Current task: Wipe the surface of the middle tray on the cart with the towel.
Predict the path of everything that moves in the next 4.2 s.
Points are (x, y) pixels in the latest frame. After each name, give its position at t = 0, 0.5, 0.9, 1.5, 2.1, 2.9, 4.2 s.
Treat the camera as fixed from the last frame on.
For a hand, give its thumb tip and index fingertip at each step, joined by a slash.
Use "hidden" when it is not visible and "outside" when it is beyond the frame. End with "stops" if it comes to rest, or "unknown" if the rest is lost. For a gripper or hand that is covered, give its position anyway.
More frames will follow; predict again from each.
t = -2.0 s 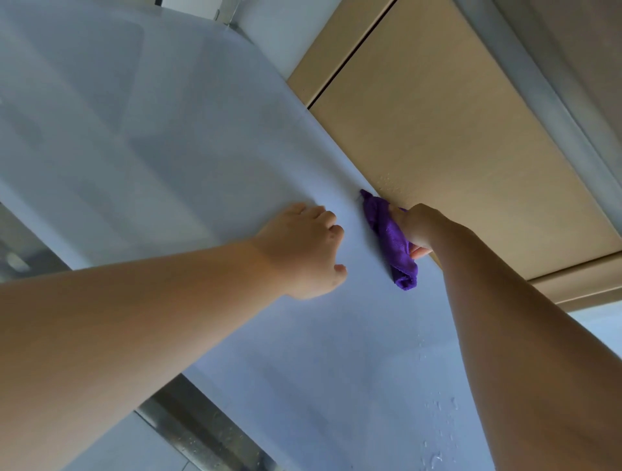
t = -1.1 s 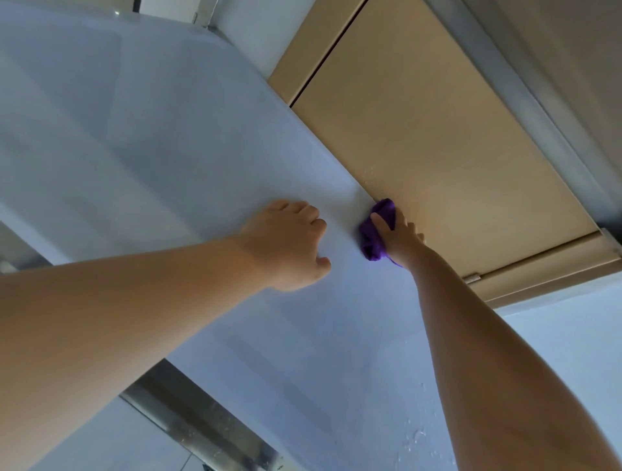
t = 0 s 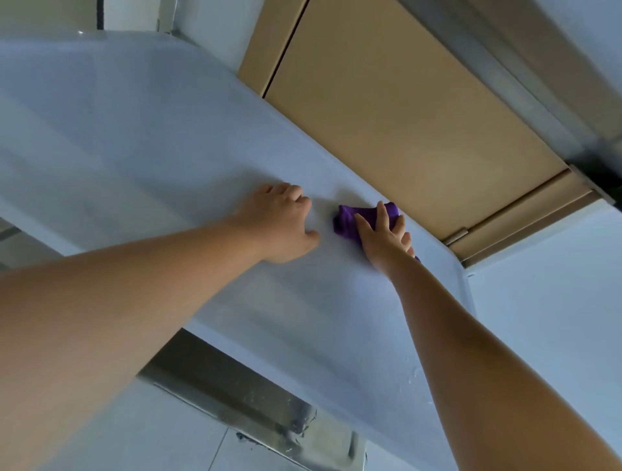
purple towel: (367, 220) (360, 267) (348, 322) (357, 333) (361, 409) (429, 417) (432, 366)
left hand: (319, 222)/(305, 204) (317, 225)/(303, 207) (316, 229)/(299, 211) (339, 317)/(360, 268) (375, 338)/(364, 281) (347, 329)/(350, 281) (444, 398)/(442, 347)
right hand: (355, 214)/(379, 202) (343, 259)/(368, 234) (329, 319)/(353, 269) (345, 289)/(369, 273) (332, 396)/(350, 309) (341, 377)/(375, 343) (453, 422)/(466, 410)

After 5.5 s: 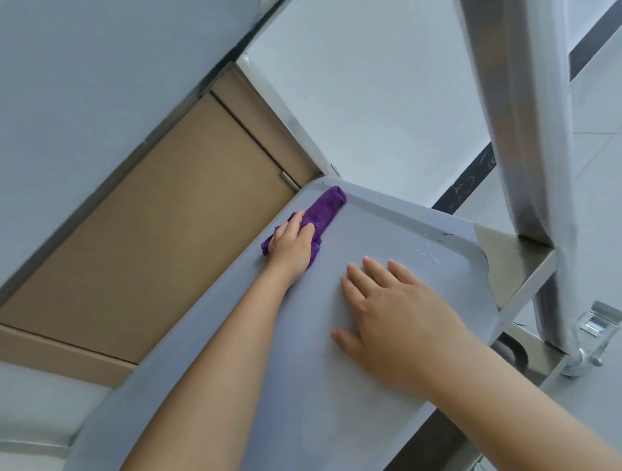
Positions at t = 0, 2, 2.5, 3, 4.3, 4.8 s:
purple towel: (313, 222) (364, 189) (377, 222) (401, 284) (334, 410) (312, 469)
left hand: (308, 224)/(303, 208) (364, 191)/(360, 176) unknown
right hand: (325, 313)/(334, 254) (340, 321)/(362, 323) (358, 313)/(376, 336) (357, 236)/(359, 233) (287, 454)/(319, 366) outside/(300, 409)

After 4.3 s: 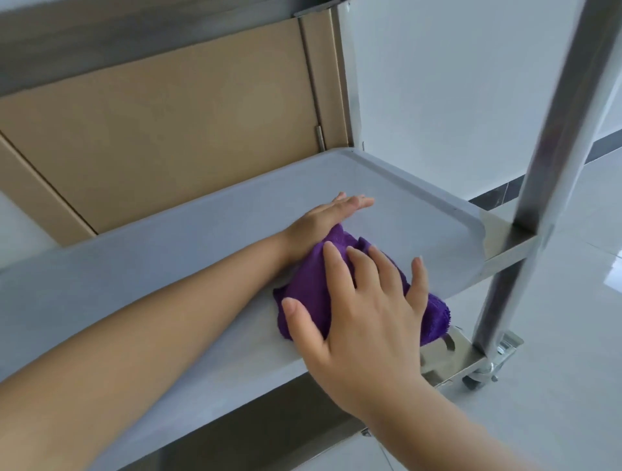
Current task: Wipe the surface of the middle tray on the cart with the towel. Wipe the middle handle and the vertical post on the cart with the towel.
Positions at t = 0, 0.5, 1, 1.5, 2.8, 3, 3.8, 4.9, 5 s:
purple towel: (335, 282) (305, 314) (410, 249) (480, 182) (455, 202) (438, 194) (374, 159) (423, 184) (429, 185)
left hand: (358, 199)/(377, 205) (365, 221)/(378, 218) (416, 227)/(409, 228) (463, 141)/(445, 136) (481, 179)/(446, 199) (463, 168)/(429, 191) (380, 140)/(377, 145) (474, 186)/(459, 200) (481, 180)/(469, 201)
right hand: (292, 292)/(328, 254) (264, 334)/(300, 280) (404, 245)/(415, 219) (545, 214)/(537, 194) (374, 266)/(401, 240) (366, 227)/(424, 193) (380, 224)/(404, 235) (468, 188)/(485, 213) (469, 190)/(477, 216)

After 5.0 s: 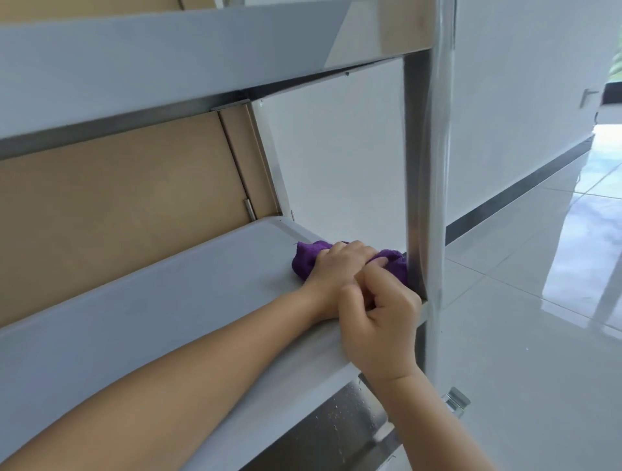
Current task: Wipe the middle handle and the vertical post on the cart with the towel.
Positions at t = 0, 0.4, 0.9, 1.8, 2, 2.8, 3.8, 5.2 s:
purple towel: (340, 258) (375, 176) (453, 122) (441, 197) (438, 218) (413, 319) (347, 331) (203, 416)
left hand: (383, 252)/(377, 271) (360, 141)/(395, 157) (468, 93)/(417, 75) (464, 194)/(431, 176) (464, 218)/(426, 200) (406, 339)/(398, 289) (321, 428)/(275, 300) outside
right hand: (355, 275)/(363, 302) (413, 256)/(410, 292) (481, 214)/(488, 181) (496, 224)/(469, 205) (486, 226)/(470, 215) (453, 264)/(450, 244) (370, 383)/(344, 298) outside/(204, 391)

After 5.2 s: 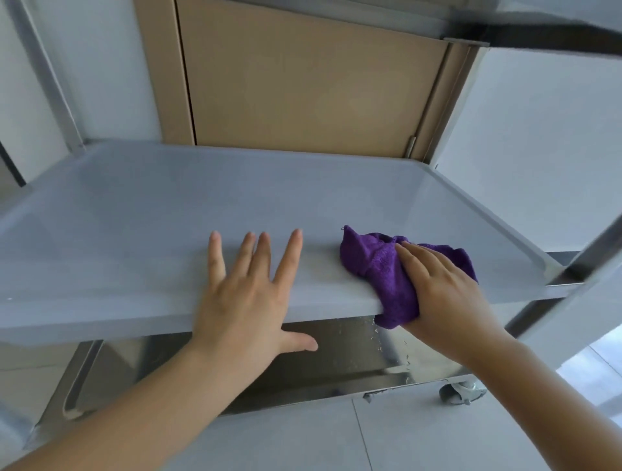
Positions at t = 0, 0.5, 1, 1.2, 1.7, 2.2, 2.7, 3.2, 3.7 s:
purple towel: (394, 270) (324, 273) (259, 275) (186, 277) (161, 274) outside outside outside outside
left hand: (320, 354)/(284, 243) (294, 334)/(264, 209) (155, 347)/(112, 232) (154, 342)/(98, 223) (15, 380)/outside outside outside outside outside
right hand: (385, 321)/(402, 255) (316, 315)/(327, 257) (256, 322)/(258, 242) (190, 323)/(182, 241) (160, 322)/(166, 250) outside outside outside outside

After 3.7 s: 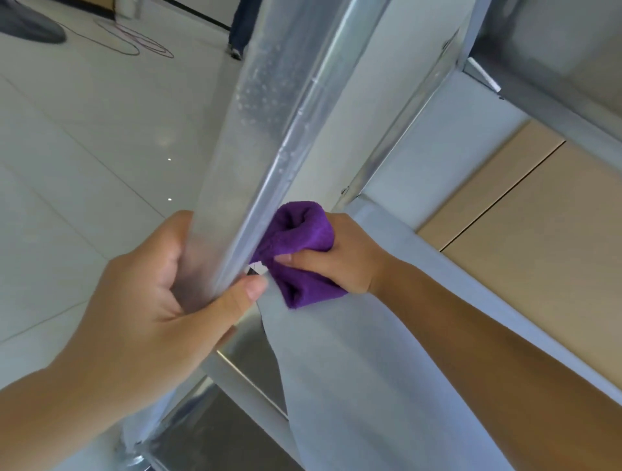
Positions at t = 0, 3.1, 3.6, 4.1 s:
purple towel: (299, 248) (241, 238) (304, 33) (153, 244)
right hand: (267, 260)/(276, 243) (182, 227)/(263, 199) unknown

